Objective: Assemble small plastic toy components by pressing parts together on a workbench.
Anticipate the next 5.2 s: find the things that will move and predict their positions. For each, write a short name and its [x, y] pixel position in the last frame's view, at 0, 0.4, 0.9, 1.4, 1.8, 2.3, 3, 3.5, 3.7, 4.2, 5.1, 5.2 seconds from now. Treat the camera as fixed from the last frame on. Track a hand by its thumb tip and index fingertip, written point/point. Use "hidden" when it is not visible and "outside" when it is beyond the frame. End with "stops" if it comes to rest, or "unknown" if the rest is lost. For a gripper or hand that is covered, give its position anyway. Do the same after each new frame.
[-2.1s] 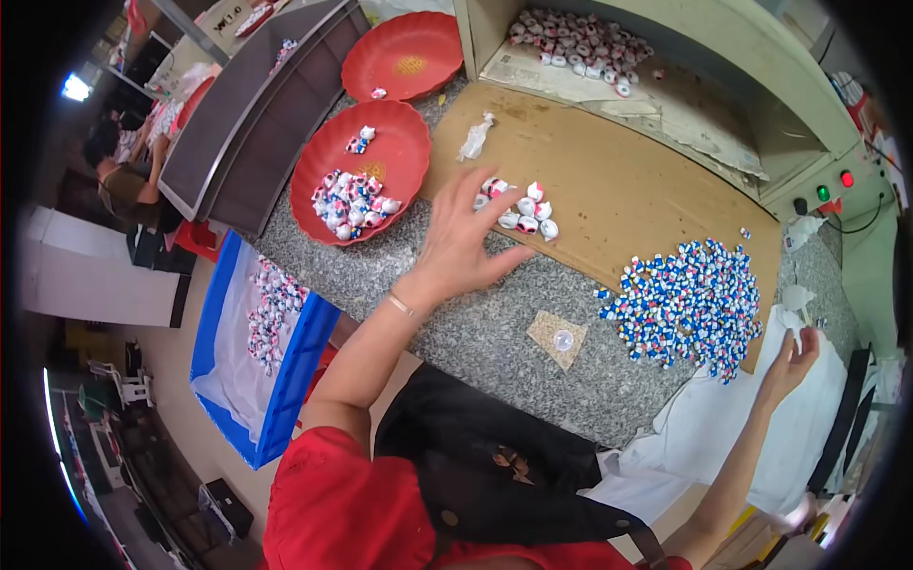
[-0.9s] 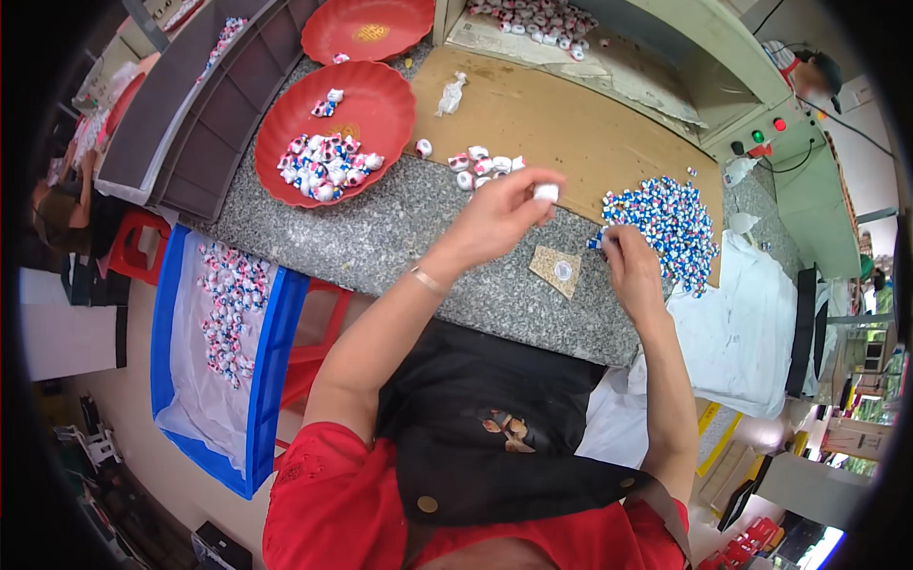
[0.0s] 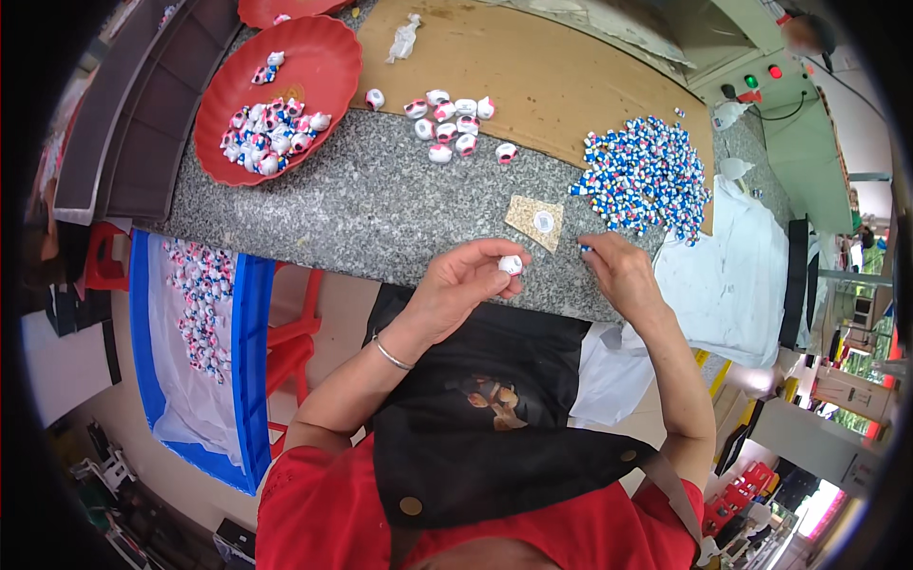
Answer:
white and pink toy head: [511, 264] [505, 262] [485, 241] [512, 235] [531, 267] [516, 250] hidden hidden hidden hidden hidden hidden
small blue toy body: [585, 248] [582, 246] [569, 236] [553, 225] [544, 265] [526, 247] hidden hidden hidden hidden hidden hidden
white and pink toy head: [505, 152] [505, 152] [505, 152] [505, 152] [505, 152] [505, 152] [505, 152] [491, 191] [486, 204] [471, 246] [529, 246] [532, 250]
small blue toy body: [679, 111] [679, 111] [679, 111] [679, 111] [679, 111] [679, 111] [677, 111] [614, 225] [594, 249] [554, 228] [548, 242] [548, 245]
left hand: [502, 275]/[519, 251] [499, 278]/[513, 248] [487, 258]/[491, 224] [510, 253]/[515, 222] [526, 275]/[542, 253] [504, 249]/[527, 234] [356, 165]/[358, 137] [507, 168]/[514, 159] [498, 182]/[513, 170] [469, 259]/[480, 240] [525, 259]/[532, 231] [526, 261]/[534, 234]
right hand: [589, 257]/[585, 245] [589, 250]/[588, 241] [560, 231]/[552, 221] [561, 235]/[556, 219] [553, 269]/[548, 259] [589, 240]/[575, 229] [673, 113]/[674, 106] [621, 233]/[621, 221] [601, 256]/[598, 244] [569, 235]/[564, 224] [560, 245]/[551, 238] [559, 249]/[550, 242]

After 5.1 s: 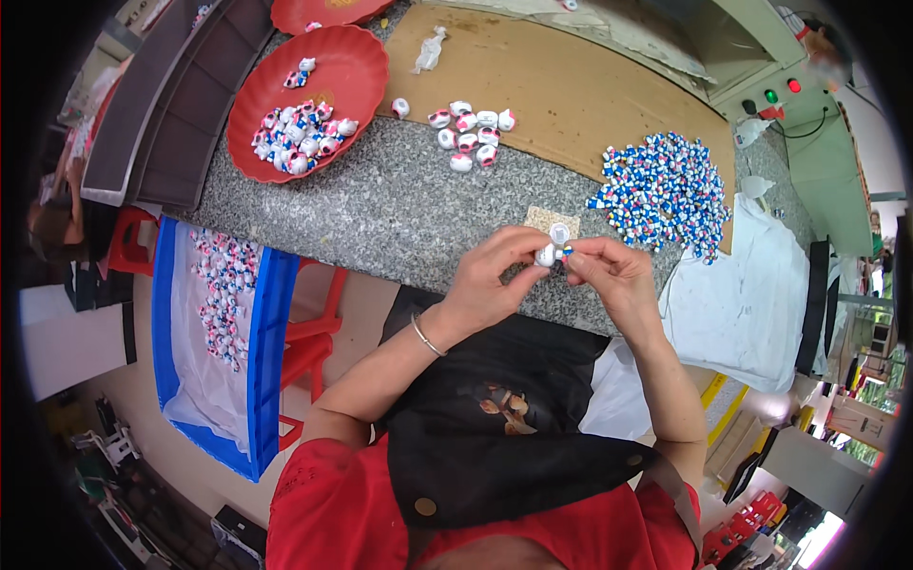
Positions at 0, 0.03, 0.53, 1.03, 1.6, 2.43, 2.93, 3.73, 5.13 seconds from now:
white and pink toy head: [545, 255] [548, 259] [551, 282] hidden hidden hidden hidden hidden hidden
small blue toy body: [564, 252] [564, 255] [565, 282] hidden hidden hidden hidden hidden hidden
white and pink toy head: [461, 162] [461, 162] [461, 162] [461, 162] [463, 162] [494, 252] [507, 247] [546, 277] [356, 94]
small blue toy body: hidden hidden hidden [631, 236] [601, 257] [586, 244] [564, 234] [558, 278] [367, 100]
left hand: [540, 268]/[549, 240] [541, 270]/[550, 243] [546, 278]/[564, 271] [333, 150]/[337, 125] [471, 175]/[463, 152] [488, 263]/[501, 236] [507, 267]/[512, 233] [540, 280]/[561, 273] [490, 161]/[499, 150]
right hand: [575, 256]/[568, 248] [574, 259]/[566, 252] [565, 289]/[560, 276] [631, 246]/[635, 235] [605, 262]/[602, 247] [590, 251]/[589, 238] [574, 242]/[572, 234] [559, 290]/[559, 282] [602, 271]/[596, 255]

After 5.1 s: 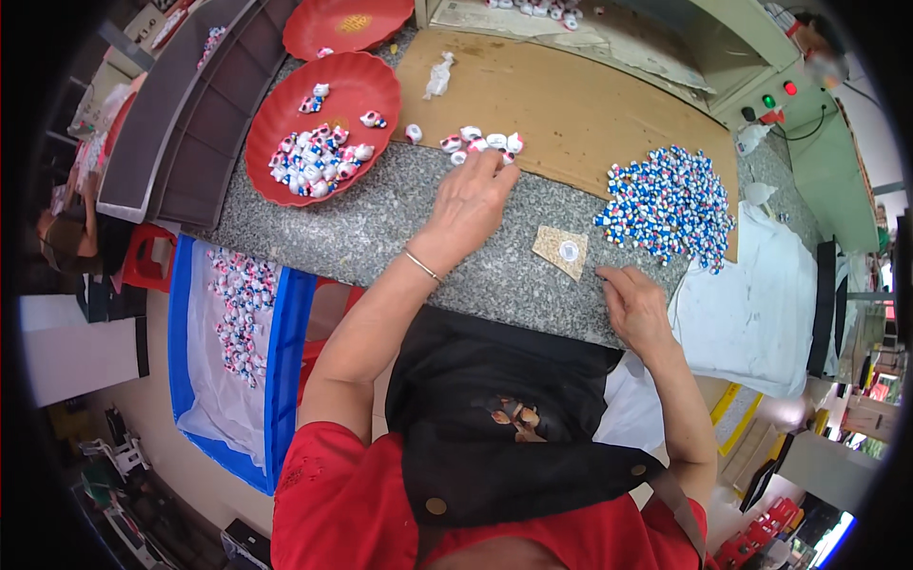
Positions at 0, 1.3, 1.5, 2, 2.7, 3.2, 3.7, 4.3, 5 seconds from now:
white and pink toy head: [369, 118] [369, 118] [369, 118] [369, 118] [369, 118] [369, 118] [369, 118] [369, 118] [446, 154]
small blue toy body: [381, 123] [381, 123] [381, 123] [381, 123] [381, 123] [381, 123] [381, 123] [381, 123] [466, 157]
white and pink toy head: hidden [511, 272] [514, 268] [548, 268] [557, 277] hidden hidden hidden hidden
small blue toy body: [601, 279] [579, 252] [575, 248] [571, 265] [571, 276] hidden hidden hidden hidden
small blue toy body: hidden hidden hidden hidden hidden [621, 242] [608, 274] [619, 279] [621, 259]
left hand: [500, 185]/[508, 174] [510, 289]/[519, 255] [516, 286]/[523, 254] [547, 281]/[551, 257] [544, 272]/[567, 262] [332, 192]/[330, 166] [448, 159]/[449, 144] [427, 156]/[437, 134] [453, 172]/[446, 143]
right hand: [610, 286]/[604, 271] [580, 258]/[578, 249] [584, 254]/[581, 245] [579, 268]/[570, 260] [584, 276]/[569, 268] [626, 251]/[632, 245] [617, 277]/[614, 265] [625, 284]/[624, 273] [600, 298]/[601, 280]

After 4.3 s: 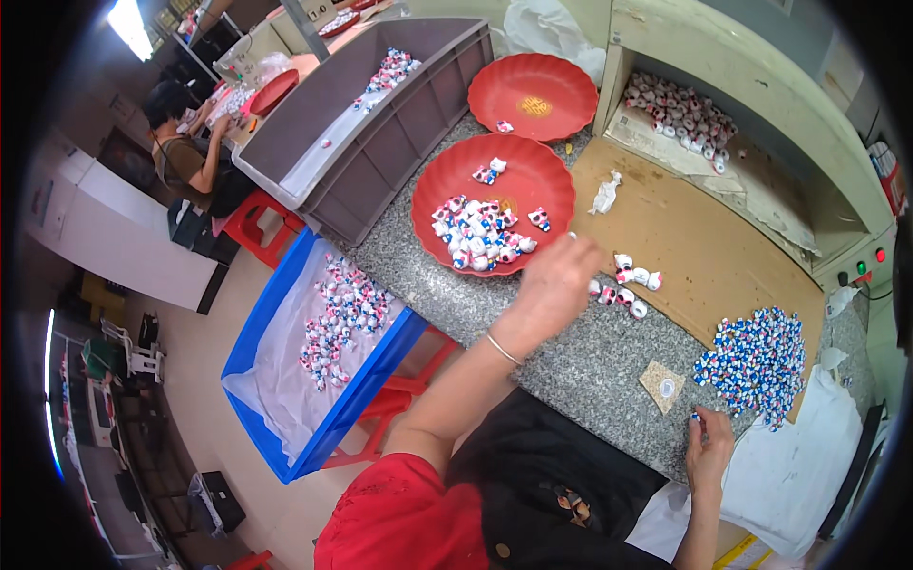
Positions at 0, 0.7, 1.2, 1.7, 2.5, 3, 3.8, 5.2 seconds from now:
white and pink toy head: [536, 217] [606, 281] [661, 418] [622, 410] [591, 414] [588, 408] [590, 419] [596, 416]
small blue toy body: [545, 225] [619, 287] [668, 421] [636, 410] [604, 415] [600, 418] [598, 433] [602, 430]
small blue toy body: [695, 418] [705, 401] stops
left hand: [579, 266]/[594, 250] [603, 295]/[608, 269] [651, 421]/[670, 409] [623, 419]/[635, 400] [588, 419]/[600, 406] [586, 427]/[600, 403] [583, 437]/[605, 413] [590, 430]/[611, 411]
right hand: [697, 423]/[700, 413] [677, 432]/[684, 418] [662, 431]/[676, 416] [662, 385]/[651, 395] [612, 419]/[616, 414] [626, 418]/[634, 407] [599, 441]/[601, 438] [605, 440]/[603, 437]

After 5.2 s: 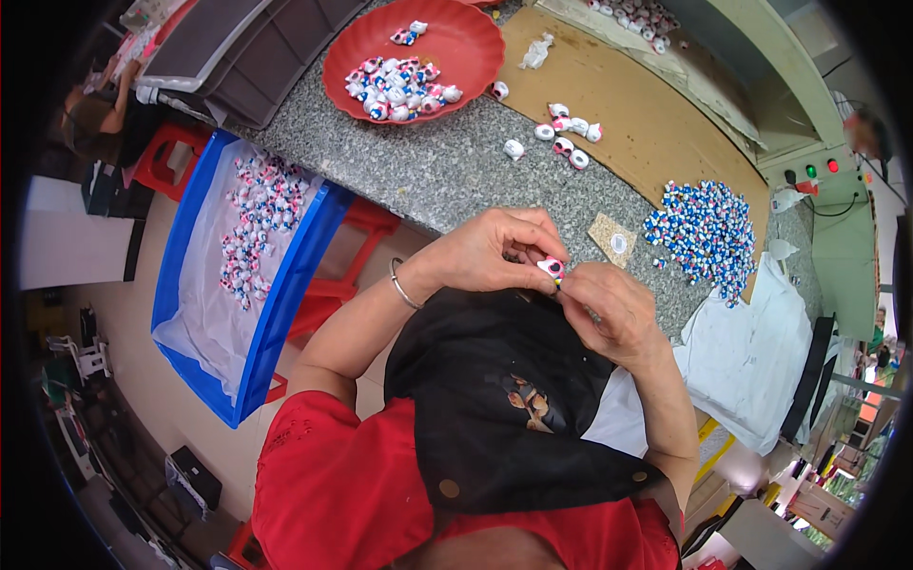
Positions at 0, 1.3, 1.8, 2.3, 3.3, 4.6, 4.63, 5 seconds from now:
white and pink toy head: [551, 266] [567, 261] [588, 272] [590, 277] [600, 301] [593, 311] stops
small blue toy body: [559, 282] [583, 268] [602, 278] [604, 282] [608, 315] [599, 325] stops
left hand: [545, 286]/[565, 262] [564, 282]/[579, 256] [588, 288]/[598, 264] [589, 292]/[599, 269] [591, 312]/[610, 292] [584, 324]/[600, 312] stops
right hand: [565, 296]/[566, 285] [611, 293]/[624, 277] [608, 292]/[610, 272] [603, 300]/[622, 277] [609, 329]/[632, 310] [596, 332]/[613, 322] stops

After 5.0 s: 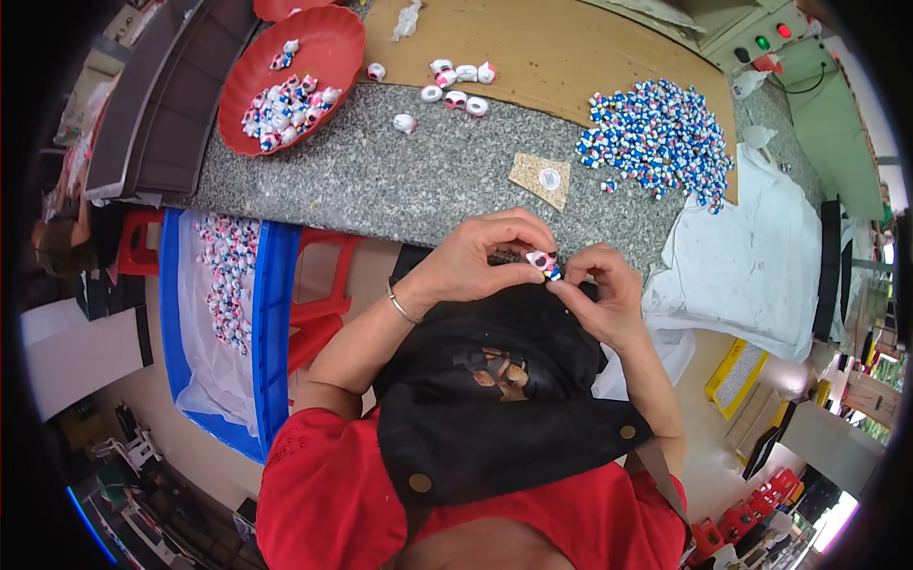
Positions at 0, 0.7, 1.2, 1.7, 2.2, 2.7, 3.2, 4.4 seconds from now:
white and pink toy head: [539, 259] [539, 247] [539, 248] [537, 247] [535, 246] [545, 252] [554, 257] [568, 232]
small blue toy body: [552, 271] [555, 253] [555, 250] [552, 248] [550, 247] [562, 258] [568, 258] hidden
left hand: [536, 279]/[549, 258] [538, 264]/[545, 240] [539, 263]/[544, 239] unknown
right hand: [554, 288]/[566, 272] [548, 269]/[555, 244] [554, 261]/[551, 239] [562, 256]/[548, 237] [562, 254]/[546, 239] [553, 263]/[561, 255] [558, 266]/[569, 260] [580, 215]/[574, 235]

